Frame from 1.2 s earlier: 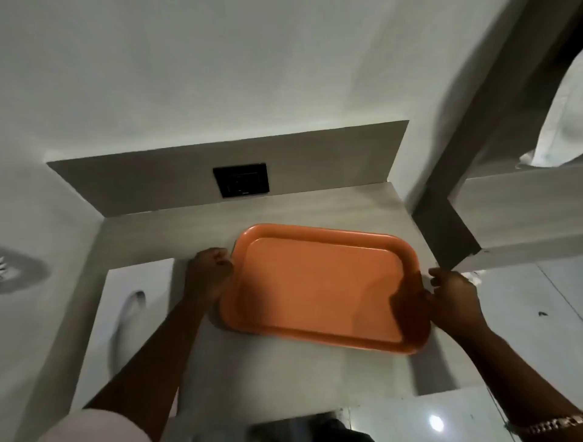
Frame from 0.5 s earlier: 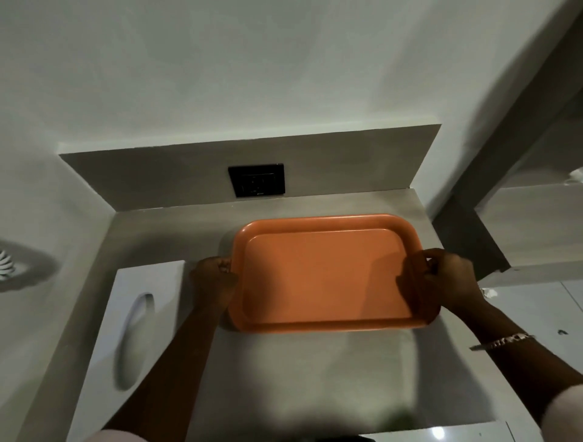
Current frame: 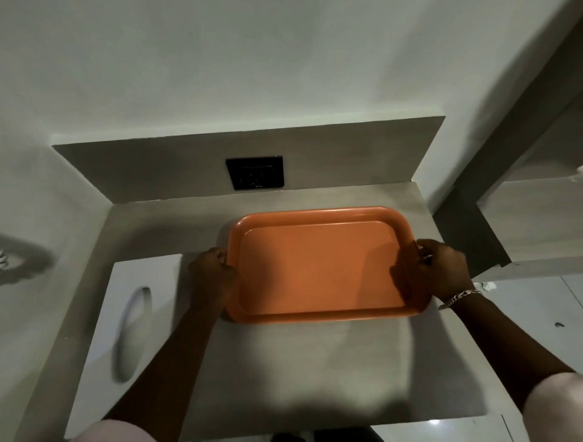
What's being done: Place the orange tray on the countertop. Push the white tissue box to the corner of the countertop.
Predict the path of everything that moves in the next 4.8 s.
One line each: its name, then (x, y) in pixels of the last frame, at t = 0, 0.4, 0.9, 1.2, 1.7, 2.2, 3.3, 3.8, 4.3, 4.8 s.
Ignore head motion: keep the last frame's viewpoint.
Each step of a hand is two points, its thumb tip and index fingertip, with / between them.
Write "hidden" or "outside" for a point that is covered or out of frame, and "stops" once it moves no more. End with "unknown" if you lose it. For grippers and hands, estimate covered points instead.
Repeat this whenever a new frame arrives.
orange plastic tray: (323, 266) (323, 264) (321, 249) (315, 233) (314, 227) (300, 227) stops
white tissue box: (133, 335) (133, 335) (133, 335) (133, 335) (133, 335) (133, 335) (100, 316) (90, 309) (75, 317) (82, 274)
left hand: (228, 271)/(234, 267) (309, 320)/(292, 280) (310, 315)/(288, 276) (306, 295)/(284, 258) (301, 288)/(281, 252) (230, 310)/(194, 274) (146, 313)/(75, 297) (134, 307)/(70, 292) (131, 378)/(93, 340) (128, 334)/(97, 296)
right hand: (411, 254)/(413, 251) (344, 316)/(352, 279) (333, 313)/(346, 277) (328, 291)/(340, 261) (325, 283)/(335, 256) (267, 320)/(266, 277) (202, 354)/(194, 310) (201, 357)/(194, 311) (130, 343)/(97, 305) (134, 305)/(99, 265)

